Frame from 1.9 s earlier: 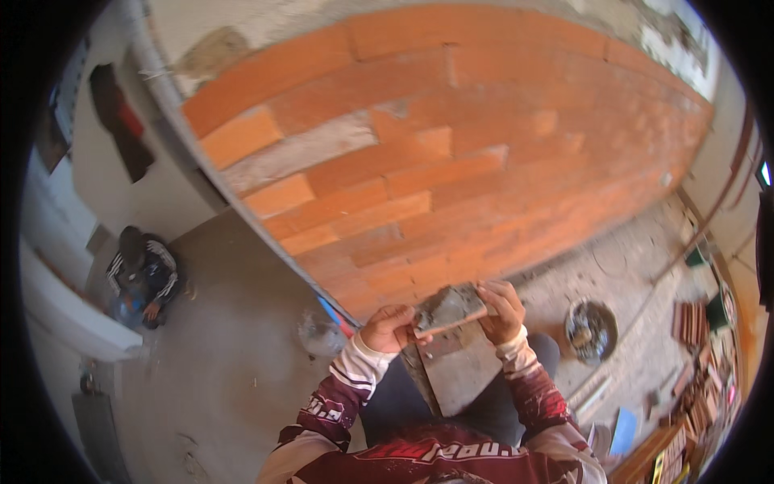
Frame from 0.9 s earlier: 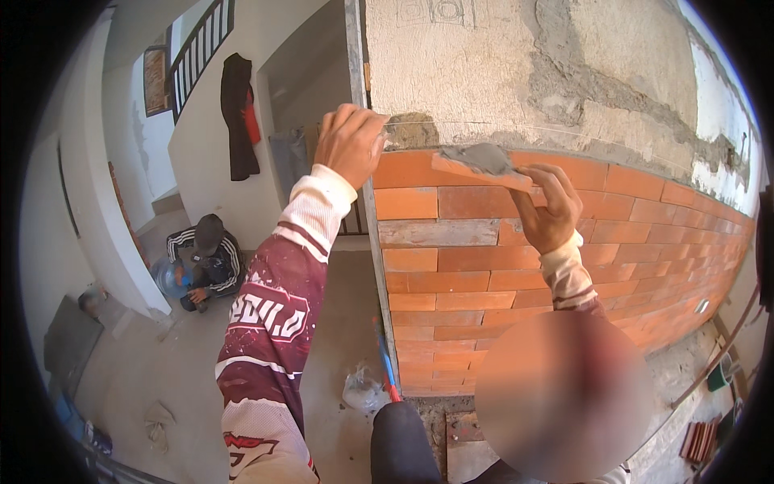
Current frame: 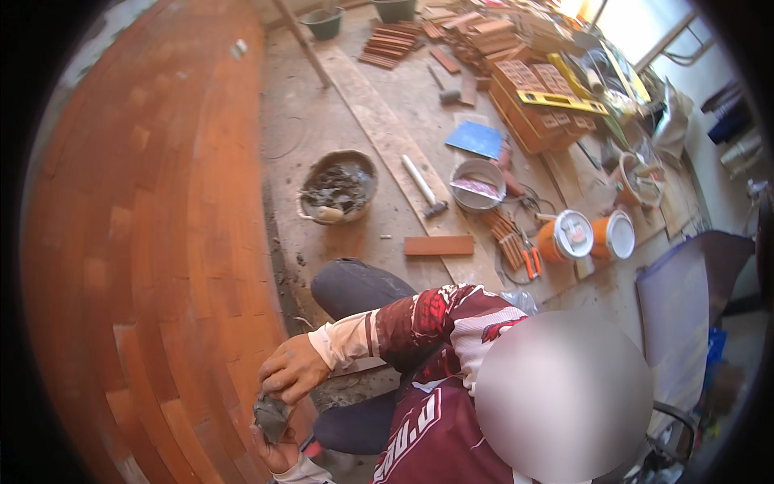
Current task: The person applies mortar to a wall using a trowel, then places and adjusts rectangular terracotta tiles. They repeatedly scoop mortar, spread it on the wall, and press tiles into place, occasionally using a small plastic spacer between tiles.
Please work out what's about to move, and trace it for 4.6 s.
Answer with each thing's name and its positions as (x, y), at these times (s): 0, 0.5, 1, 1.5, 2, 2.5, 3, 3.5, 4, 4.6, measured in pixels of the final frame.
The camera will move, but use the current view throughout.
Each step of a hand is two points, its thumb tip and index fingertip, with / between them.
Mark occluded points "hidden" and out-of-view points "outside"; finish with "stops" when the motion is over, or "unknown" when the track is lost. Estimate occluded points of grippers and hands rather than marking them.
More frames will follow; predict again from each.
terracotta tile with mortar backing: (272, 415) (273, 336) (269, 318) (268, 322) (267, 347) (281, 342) (210, 370) (182, 467) hidden hidden
clear crumpled plastic bag: (520, 301) (520, 301) (526, 314) (549, 310) (562, 296) hidden hidden hidden hidden hidden
left hand: (247, 428)/(253, 407) (251, 352)/(259, 334) (256, 340)/(264, 327) (256, 345)/(264, 332) (260, 369)/(262, 354) (268, 369)/(272, 363) (212, 408)/(218, 404) outside unknown
right hand: (292, 396)/(289, 390) (349, 282)/(347, 248) (487, 319)/(494, 301) (567, 287)/(566, 286) (507, 275)/(506, 274) (510, 268)/(511, 266) (238, 299)/(216, 285) (155, 424)/(148, 444) unknown

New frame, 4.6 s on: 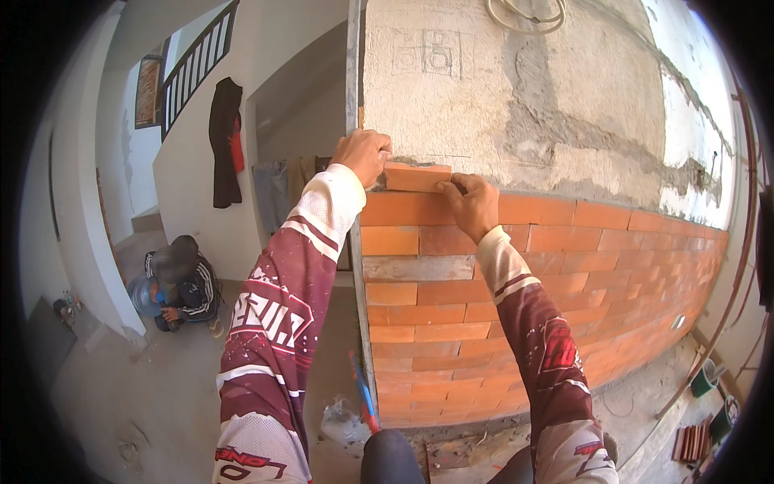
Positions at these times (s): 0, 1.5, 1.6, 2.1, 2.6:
terracotta tile with mortar backing: (417, 178) (395, 175) stops
left hand: (385, 154)/(384, 153) (373, 188)/(380, 158) stops
right hand: (443, 185)/(450, 179) (417, 177)/(424, 181) (417, 176)/(423, 180) (418, 175)/(425, 178) (431, 192)/(432, 187)

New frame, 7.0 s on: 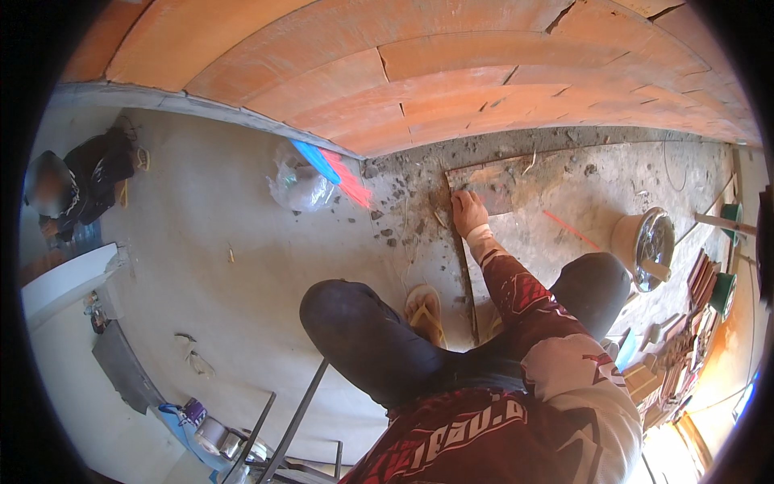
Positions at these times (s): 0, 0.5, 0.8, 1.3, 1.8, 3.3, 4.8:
right hand: (454, 199)/(454, 196) (420, 242)/(416, 240) (420, 239)/(416, 234) unknown

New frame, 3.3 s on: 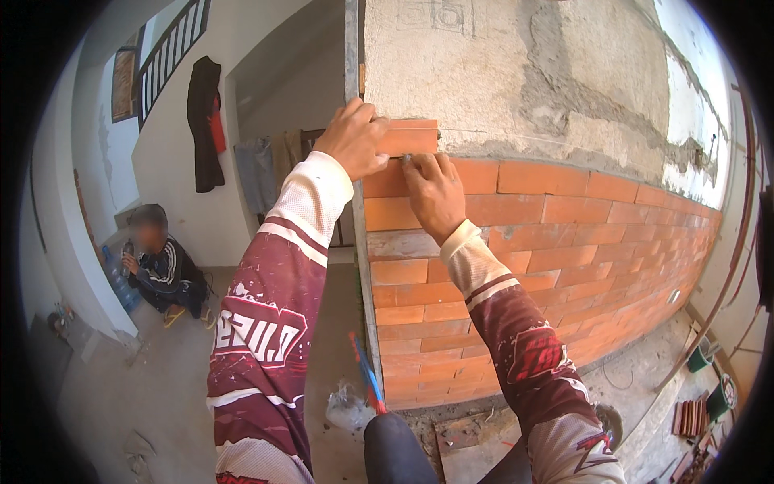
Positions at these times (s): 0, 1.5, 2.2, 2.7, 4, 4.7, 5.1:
left hand: (380, 152)/(384, 120) (378, 153)/(389, 122) (352, 134)/(369, 117) (368, 156)/(375, 116) (362, 151)/(370, 118) (372, 152)/(375, 116) (373, 150)/(376, 117)
right hand: (417, 177)/(409, 162) (432, 152)/(434, 150) (441, 163)/(438, 152) (423, 161)/(427, 152) (432, 152)/(429, 151) (410, 165)/(409, 162) (408, 165)/(415, 163)

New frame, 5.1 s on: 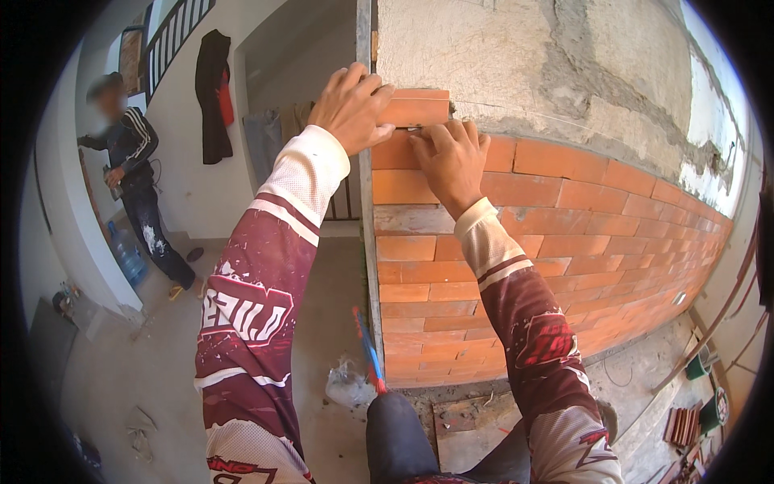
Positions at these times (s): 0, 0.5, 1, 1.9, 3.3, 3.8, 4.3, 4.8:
right hand: (419, 138)/(427, 136) (413, 129)/(420, 130) (437, 134)/(438, 131) (426, 135)/(425, 133) (422, 142)/(419, 134) (449, 128)/(452, 121) (445, 127)/(447, 122) (425, 140)/(426, 136)

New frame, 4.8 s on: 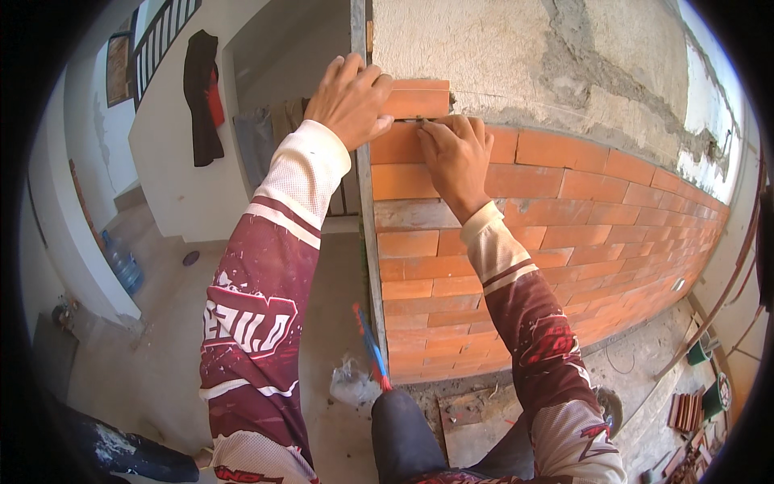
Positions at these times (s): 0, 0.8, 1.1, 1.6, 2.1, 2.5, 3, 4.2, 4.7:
right hand: (425, 132)/(426, 128) (419, 137)/(419, 124) (420, 138)/(416, 123) (420, 137)/(418, 124) (418, 132)/(413, 124) (421, 134)/(420, 127) (412, 137)/(411, 121) (392, 135)/(397, 122) (388, 130)/(394, 125)

